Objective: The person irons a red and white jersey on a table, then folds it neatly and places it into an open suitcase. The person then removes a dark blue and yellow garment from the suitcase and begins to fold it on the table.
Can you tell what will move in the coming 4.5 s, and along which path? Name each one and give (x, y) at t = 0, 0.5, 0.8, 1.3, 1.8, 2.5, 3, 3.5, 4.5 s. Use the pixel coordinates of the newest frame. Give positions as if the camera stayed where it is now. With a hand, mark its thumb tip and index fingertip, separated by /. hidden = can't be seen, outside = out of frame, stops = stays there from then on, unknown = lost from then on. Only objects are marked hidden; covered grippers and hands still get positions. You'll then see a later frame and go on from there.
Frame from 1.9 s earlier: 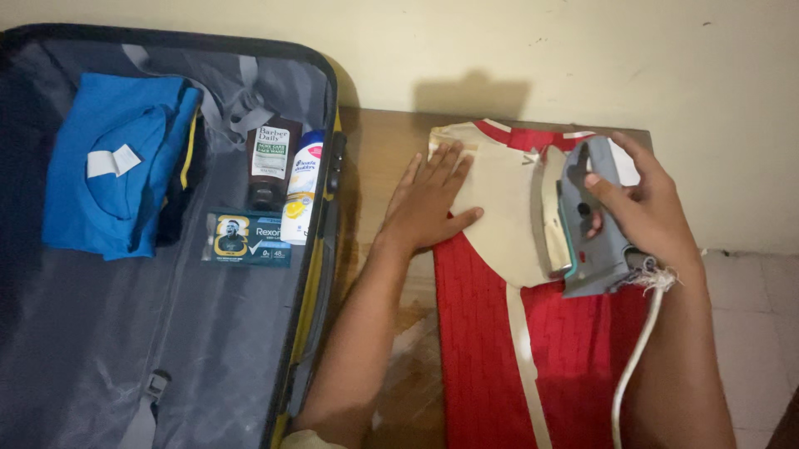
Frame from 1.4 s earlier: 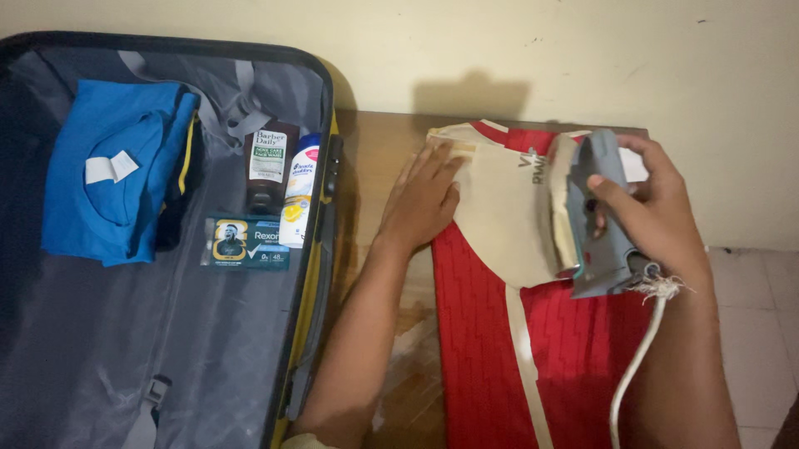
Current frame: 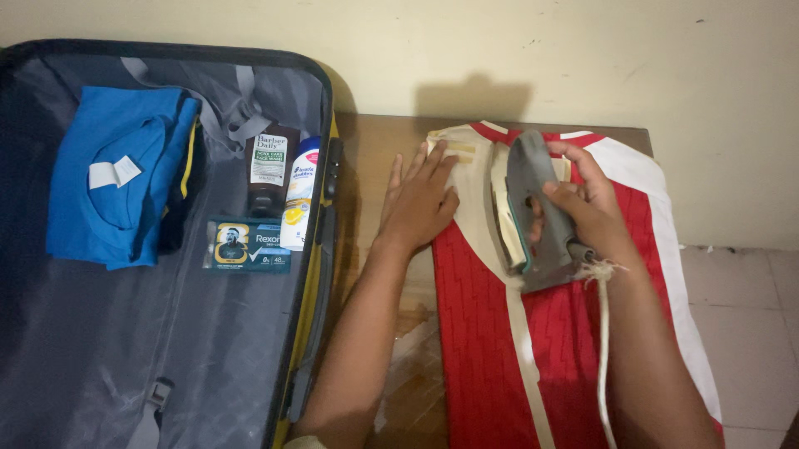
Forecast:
grey clothes iron: (534, 213) (541, 223) (527, 230) (535, 232) (546, 244) (578, 239) (589, 236) (543, 241) (527, 218)
left hand: (451, 192)/(452, 156) (454, 193)/(453, 155) (445, 190)/(454, 153) (462, 201)/(450, 156) (463, 202)/(449, 154) (461, 201)/(449, 156) (461, 202)/(449, 155) (465, 217)/(461, 161) (457, 227)/(456, 158)
right hand: (544, 186)/(545, 149) (554, 198)/(546, 157) (542, 210)/(530, 163) (549, 208)/(542, 165) (547, 212)/(542, 168) (587, 200)/(581, 206) (601, 197)/(591, 198) (544, 208)/(543, 218) (553, 226)/(539, 154)

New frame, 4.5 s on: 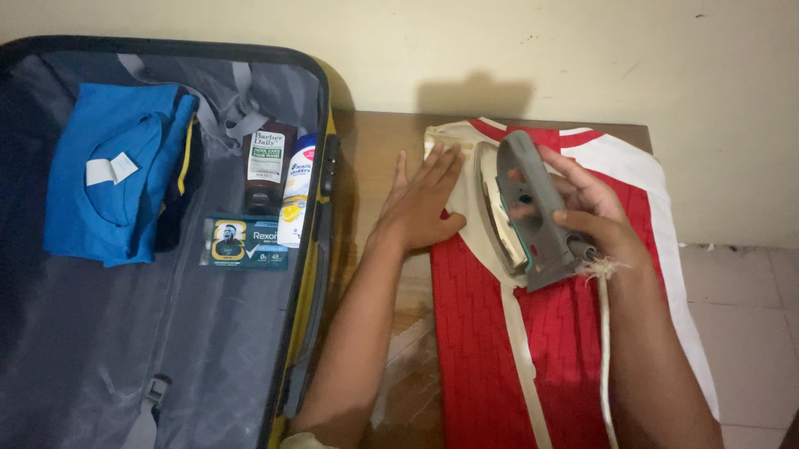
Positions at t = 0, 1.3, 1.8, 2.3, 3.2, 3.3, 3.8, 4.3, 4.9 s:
grey clothes iron: (527, 212) (543, 216) (566, 214) (590, 203) (472, 245) (471, 245) (476, 244) (479, 244) (487, 262)
left hand: (457, 222)/(456, 153) (461, 211)/(449, 151) (459, 211)/(448, 151) (449, 198)/(457, 158) (413, 172)/(428, 168) (411, 182)/(429, 167) (421, 184)/(429, 168) (419, 181)/(429, 167) (418, 197)/(426, 170)
right hand: (553, 220)/(539, 148) (577, 224)/(552, 151) (599, 217)/(572, 145) (612, 200)/(608, 126) (489, 250)/(471, 178) (486, 250)/(470, 177) (476, 237)/(482, 178) (482, 234)/(483, 178) (494, 267)/(492, 196)

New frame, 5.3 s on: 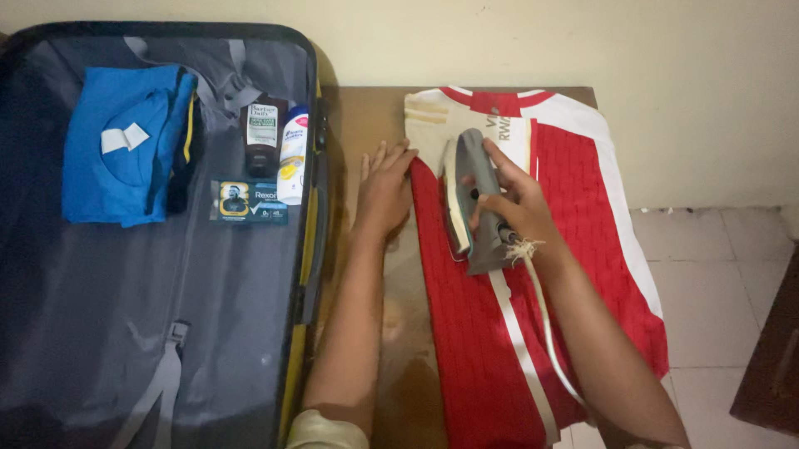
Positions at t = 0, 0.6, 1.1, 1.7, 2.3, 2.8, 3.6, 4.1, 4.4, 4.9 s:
grey clothes iron: (476, 201) (501, 208) (461, 273) (469, 276) (488, 286) (515, 290) (475, 315) (493, 323) (510, 323) (526, 322)
left hand: (405, 176)/(415, 151) (405, 198)/(416, 170) (393, 196)/(413, 178) (423, 204)/(418, 180) (423, 208)/(417, 179) (418, 209)/(417, 180) (421, 214)/(417, 181) stops
right hand: (483, 200)/(487, 141) (509, 201)/(524, 143) (471, 281)/(470, 211) (480, 283)/(479, 215) (505, 298)/(498, 228) (527, 303)/(534, 232) (487, 330)/(487, 259) (512, 341)/(505, 269) (527, 344)/(526, 269) (546, 339)/(550, 266)

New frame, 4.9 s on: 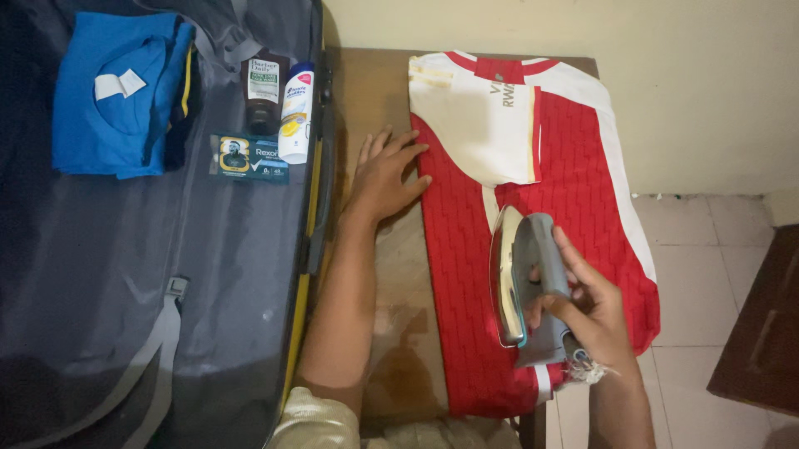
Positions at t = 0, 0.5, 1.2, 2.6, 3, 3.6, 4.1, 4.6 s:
grey clothes iron: (529, 286) (477, 309) (478, 304) (507, 323) (530, 322) (502, 358) (500, 362) (512, 361)
left hand: (428, 181)/(425, 147) (426, 179)/(427, 149) (413, 219)/(420, 186) (459, 358)/(429, 290) (459, 357)/(429, 290) (437, 338)/(424, 291) (441, 339)/(426, 290) (462, 359)/(440, 294)
right hand: (547, 302)/(557, 232) (493, 330)/(488, 256) (495, 316)/(491, 246) (525, 342)/(518, 268) (543, 342)/(543, 267) (518, 388)/(513, 307) (521, 394)/(509, 313) (529, 390)/(522, 309)

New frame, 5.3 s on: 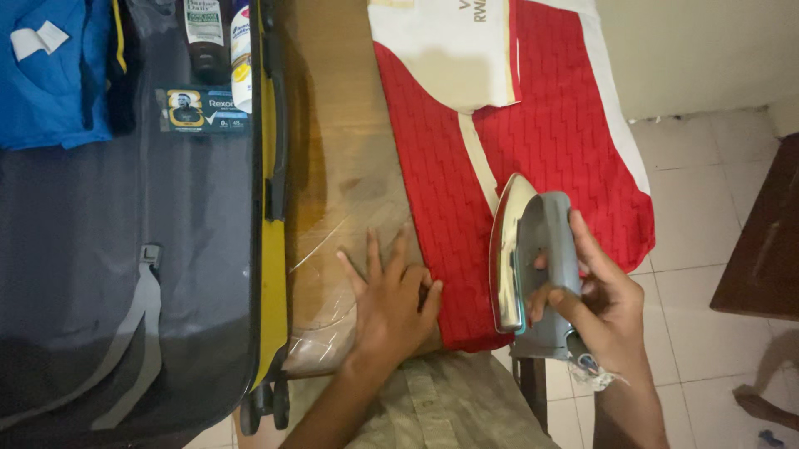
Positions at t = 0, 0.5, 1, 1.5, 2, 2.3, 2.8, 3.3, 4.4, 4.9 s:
grey clothes iron: (536, 271) (550, 271) (552, 266) (555, 261) (551, 203) (532, 156) (512, 91) (483, 46) (609, 17) (637, 68)
left hand: (438, 284)/(423, 285) (414, 280)/(403, 284) (410, 284)/(396, 290) (422, 297)/(401, 301) (421, 233)/(378, 189) (410, 153)/(385, 116) (419, 66)/(402, 20) (421, 64)/(407, 16) (422, 66)/(406, 18) (424, 67)/(405, 25)
right hand: (555, 296)/(575, 215) (570, 297)/(591, 214) (571, 292)/(593, 210) (574, 285)/(600, 204) (567, 226)/(593, 140) (547, 173)/(565, 80) (527, 97)/(537, 8) (496, 39)/outside (613, 13)/outside (599, 118)/(652, 93)

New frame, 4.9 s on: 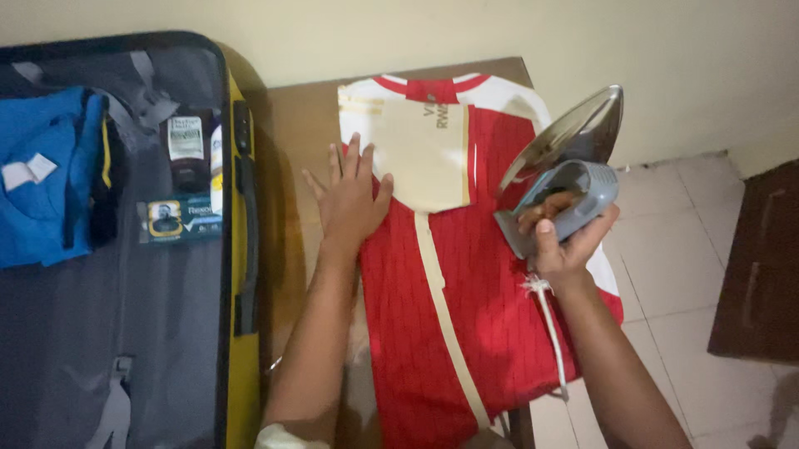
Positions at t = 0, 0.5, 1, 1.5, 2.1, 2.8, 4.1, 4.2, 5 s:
grey clothes iron: (562, 181) (551, 217) (543, 234) stops
left hand: (386, 178)/(367, 146) (392, 189)/(377, 152) (394, 196)/(376, 155) (379, 191)/(364, 157) (380, 194)/(363, 159) (373, 183)/(364, 163) (383, 134)/(370, 129) (380, 135)/(369, 134) (367, 165)/(337, 134)
right hand: (543, 219)/(582, 196) (524, 252)/(545, 248) (535, 285)/(590, 260) (440, 287)/(444, 255) (404, 176)/(441, 136) (410, 142)/(435, 103) (396, 170)/(408, 131) (396, 169)/(408, 131) (401, 162)/(404, 147)

